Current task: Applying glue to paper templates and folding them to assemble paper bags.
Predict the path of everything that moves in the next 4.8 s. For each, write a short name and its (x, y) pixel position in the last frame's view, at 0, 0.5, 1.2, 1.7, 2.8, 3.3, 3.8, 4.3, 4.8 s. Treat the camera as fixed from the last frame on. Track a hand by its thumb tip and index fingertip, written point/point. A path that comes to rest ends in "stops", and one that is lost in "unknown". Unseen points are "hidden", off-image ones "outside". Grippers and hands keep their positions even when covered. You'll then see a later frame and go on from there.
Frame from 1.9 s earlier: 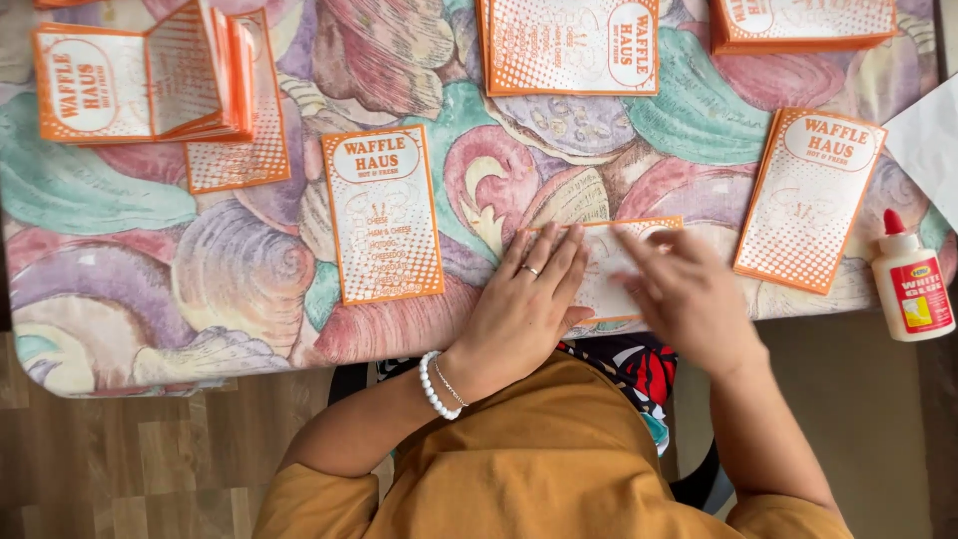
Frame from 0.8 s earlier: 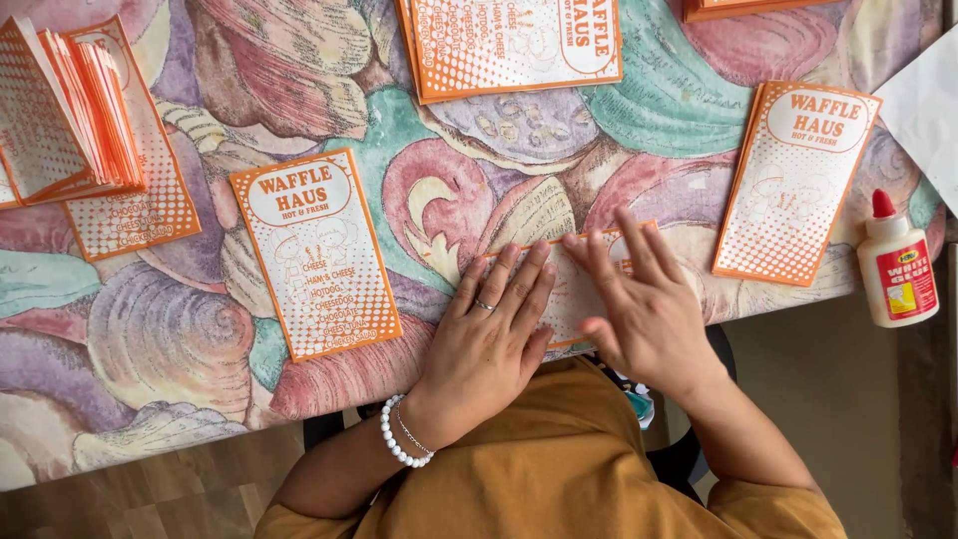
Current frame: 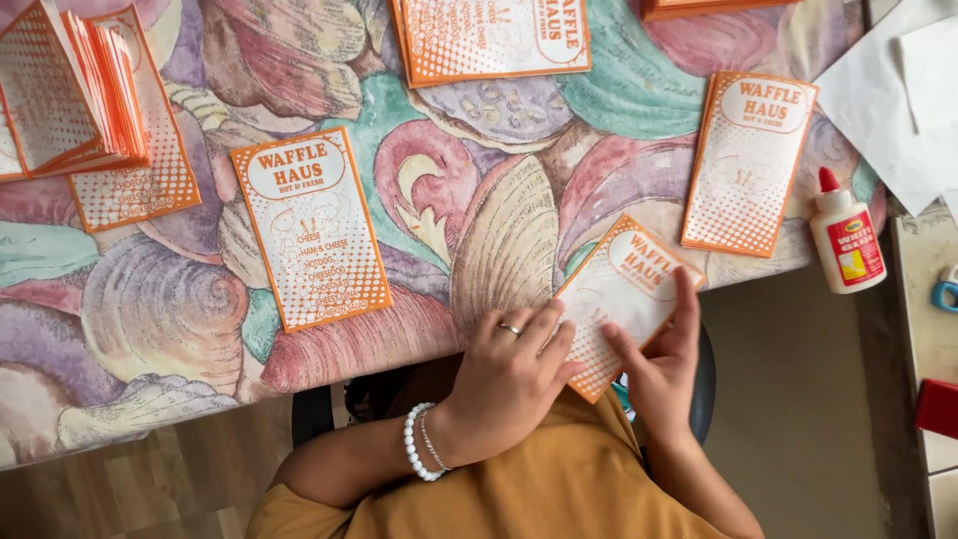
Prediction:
orange and white Waffle Haus paper bag: (618, 305) (781, 167) (756, 157) stops
orange and white Waffle Haus paper bag: (311, 229) (319, 228) (407, 251) (539, 242) (560, 208) (560, 208) (570, 203) (555, 199) (544, 200)
white glue bottle with red cap: (847, 240) (847, 240) (847, 240) (847, 240) (845, 237) (762, 253) (676, 270) (588, 287) (585, 277)
left hand: (578, 362)/(570, 327) (385, 331)/(357, 275) (440, 318)/(429, 304) (496, 293)/(469, 262) (504, 383)/(485, 369) unknown
right hand: (609, 327)/(680, 270) (783, 186)/(910, 84) (574, 325)/(611, 242) (602, 249)/(645, 188) (825, 287)/(879, 213) unknown

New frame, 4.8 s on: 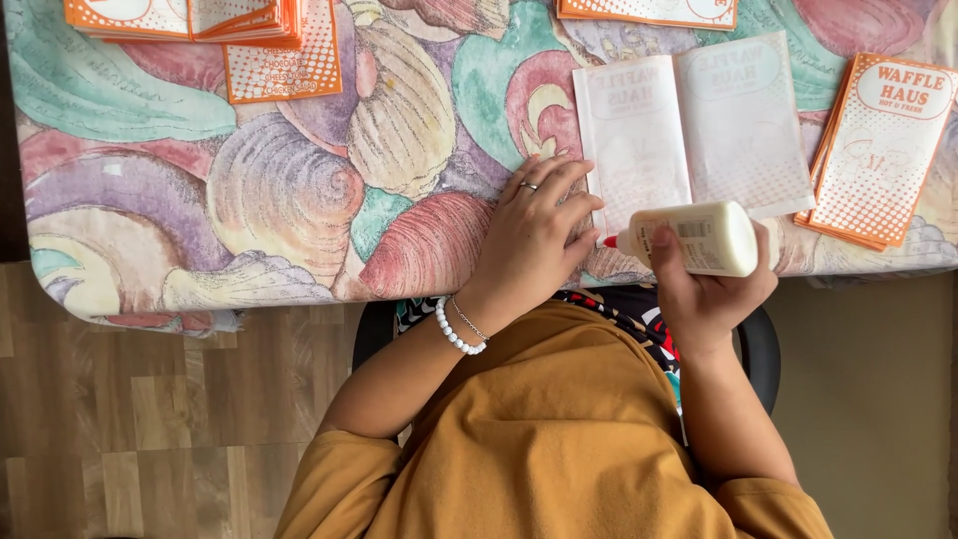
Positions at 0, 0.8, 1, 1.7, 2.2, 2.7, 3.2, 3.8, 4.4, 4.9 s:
white glue bottle with red cap: (690, 240) (689, 241) (703, 234) (755, 229) (787, 234) (797, 236) (783, 241) (838, 257) (753, 241) (837, 224)
left hand: (594, 233)/(596, 207) (594, 226)/(596, 206) (594, 226)/(596, 206) (590, 224)/(593, 207) (589, 223)/(592, 205) (590, 224)/(593, 204) (589, 223)/(592, 206) (593, 233)/(596, 207) (598, 231)/(597, 210) (580, 196)/(613, 179)
right hand: (661, 227)/(708, 225) (666, 242)/(750, 232) (687, 224)/(752, 215) (747, 220)/(829, 223) (783, 219)/(854, 224) (796, 219)/(848, 228) (779, 226)/(842, 239) (834, 248)/(901, 265) (736, 228)/(800, 233) (832, 216)/(885, 225)

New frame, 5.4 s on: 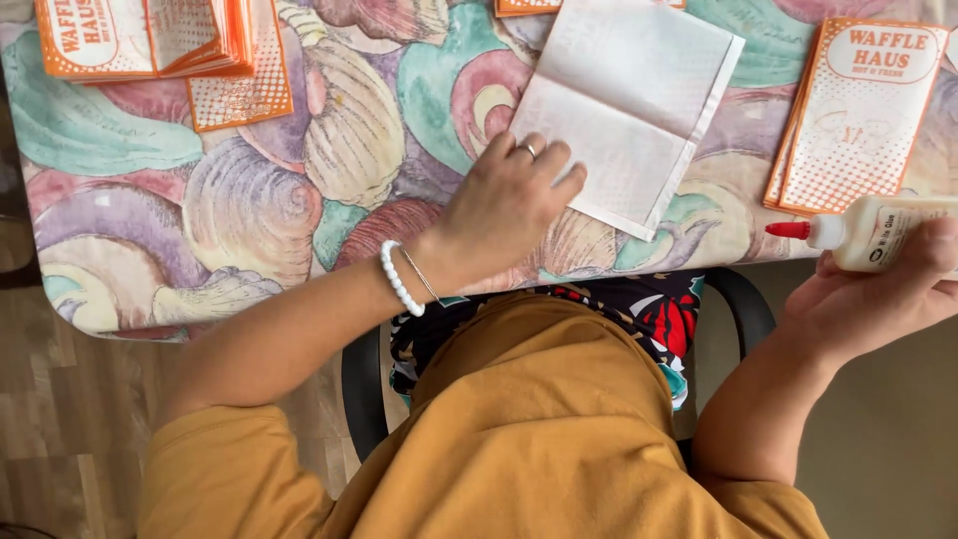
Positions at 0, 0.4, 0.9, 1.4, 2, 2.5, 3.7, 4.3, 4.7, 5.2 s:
orange and white Waffle Haus paper bag: (618, 108) (636, 96) (620, 94) (616, 101) (612, 101) stops
white glue bottle with red cap: (898, 235) (921, 232) (879, 211) (657, 226) (657, 228) (669, 224) (709, 228) (701, 228) (787, 208) (797, 204)
left hand: (559, 184)/(578, 167) (623, 207)/(620, 156) (577, 192)/(598, 158) (563, 213)/(585, 161) (559, 214)/(585, 161) (561, 214)/(585, 160) (558, 211)/(580, 162) stops
right hand: (947, 225)/(903, 257) (935, 215)/(939, 230) (883, 195)/(889, 212) (633, 215)/(688, 214) (638, 224)/(721, 227) (654, 218)/(729, 225) (697, 217)/(777, 234) (683, 222)/(758, 243) (778, 193)/(860, 211) (787, 177)/(850, 187)

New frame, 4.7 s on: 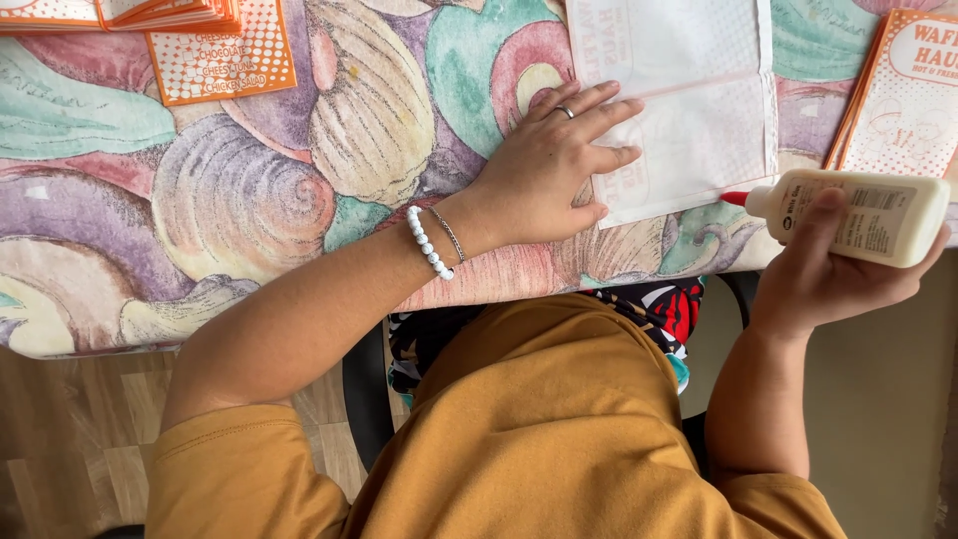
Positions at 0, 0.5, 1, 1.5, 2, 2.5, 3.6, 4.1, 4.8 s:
orange and white Waffle Haus paper bag: (675, 90) (676, 89) (670, 93) (668, 93) (669, 90) (668, 92) (674, 93) (710, 98) (652, 91)
white glue bottle with red cap: (850, 214) (873, 214) (877, 217) (874, 220) (819, 227) (866, 225) (945, 229) outside outside
left hand: (600, 205)/(636, 158) (601, 206)/(638, 157) (596, 207)/(633, 160) (598, 208)/(633, 160) (599, 210)/(634, 160) (598, 210)/(632, 160) (599, 210)/(634, 159) (623, 92)/(602, 66) (611, 46)/outside
right hand: (837, 197)/(939, 225) (864, 185)/(936, 200) (871, 195)/(925, 210) (869, 195)/(921, 216) (806, 207)/(874, 222) (861, 202)/(918, 219) (930, 203)/outside outside outside

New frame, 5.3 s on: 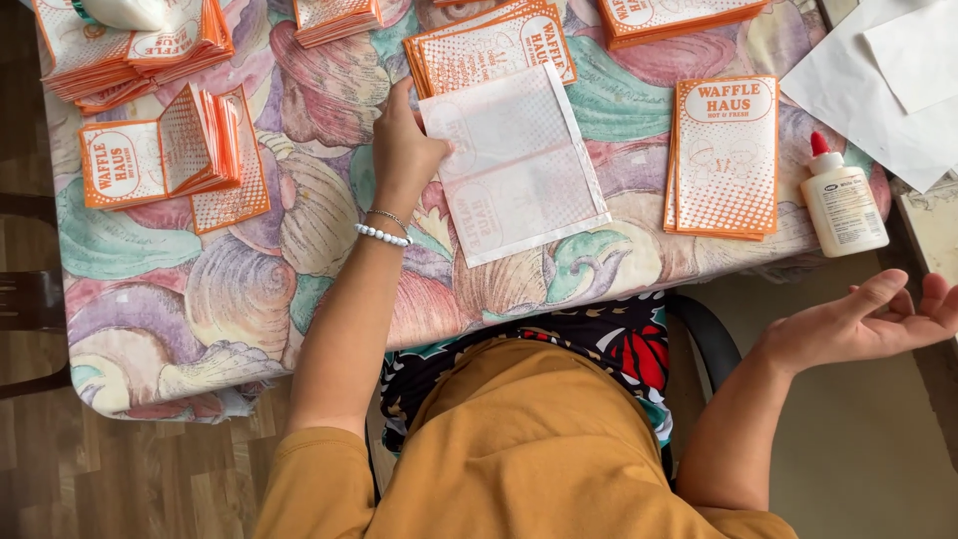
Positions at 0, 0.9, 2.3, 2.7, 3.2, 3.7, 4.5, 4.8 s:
orange and white Waffle Haus paper bag: (513, 165) (553, 226) (573, 292) (571, 306) (583, 302) (570, 300) (577, 279) (543, 280)
left hand: (450, 149)/(408, 81) (540, 230)/(515, 162) (543, 276)/(541, 270) (553, 301)/(554, 256) (556, 296)/(561, 285) (530, 287)/(524, 283) (457, 294)/(453, 212) (538, 259)/(540, 268)
right hand: (905, 278)/(956, 285) (808, 287)/(871, 291) (656, 271)/(793, 215) (649, 272)/(780, 215) (604, 288)/(711, 188) (594, 274)/(684, 164) (630, 250)/(735, 146) (679, 209)/(766, 123)

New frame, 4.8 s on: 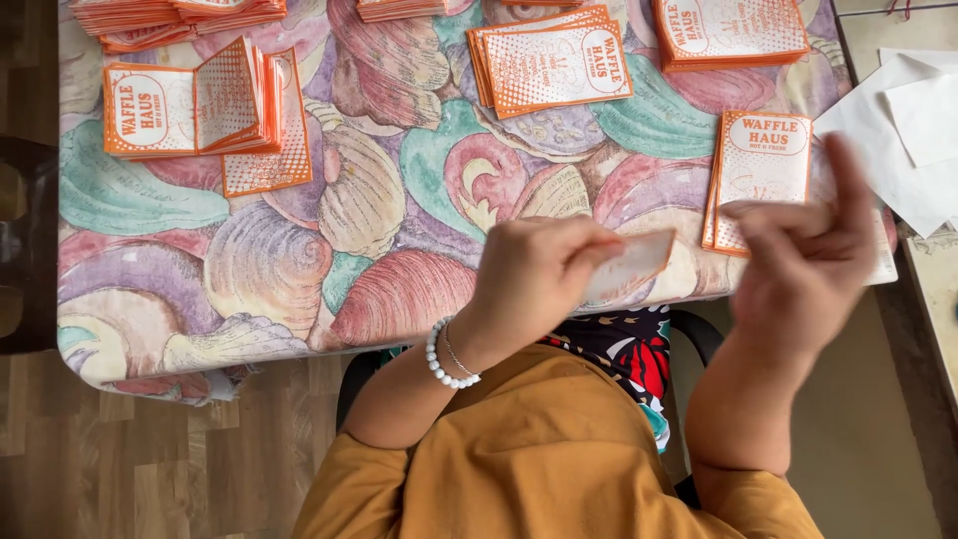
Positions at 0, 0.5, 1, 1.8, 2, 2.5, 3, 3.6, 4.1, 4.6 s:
orange and white Waffle Haus paper bag: (623, 265) (639, 247) (659, 247) (654, 252) (657, 251) (636, 227) (598, 252) (570, 224) (587, 227) (570, 262)
left hand: (623, 244)/(619, 253) (562, 242)/(555, 217) (563, 226)/(561, 215) (561, 217)/(560, 216) (562, 219)/(562, 217) (565, 218)/(568, 212) (531, 223)/(530, 219) (494, 201)/(495, 198) (507, 211)/(513, 207) (528, 258)/(537, 256)
right hand: (745, 213)/(836, 143) (695, 239)/(784, 177) (734, 231)/(830, 176) (747, 229)/(840, 183) (751, 228)/(848, 180) (707, 237)/(759, 185) (710, 208)/(717, 215) (645, 204)/(703, 140) (683, 197)/(704, 158) (614, 254)/(612, 263)

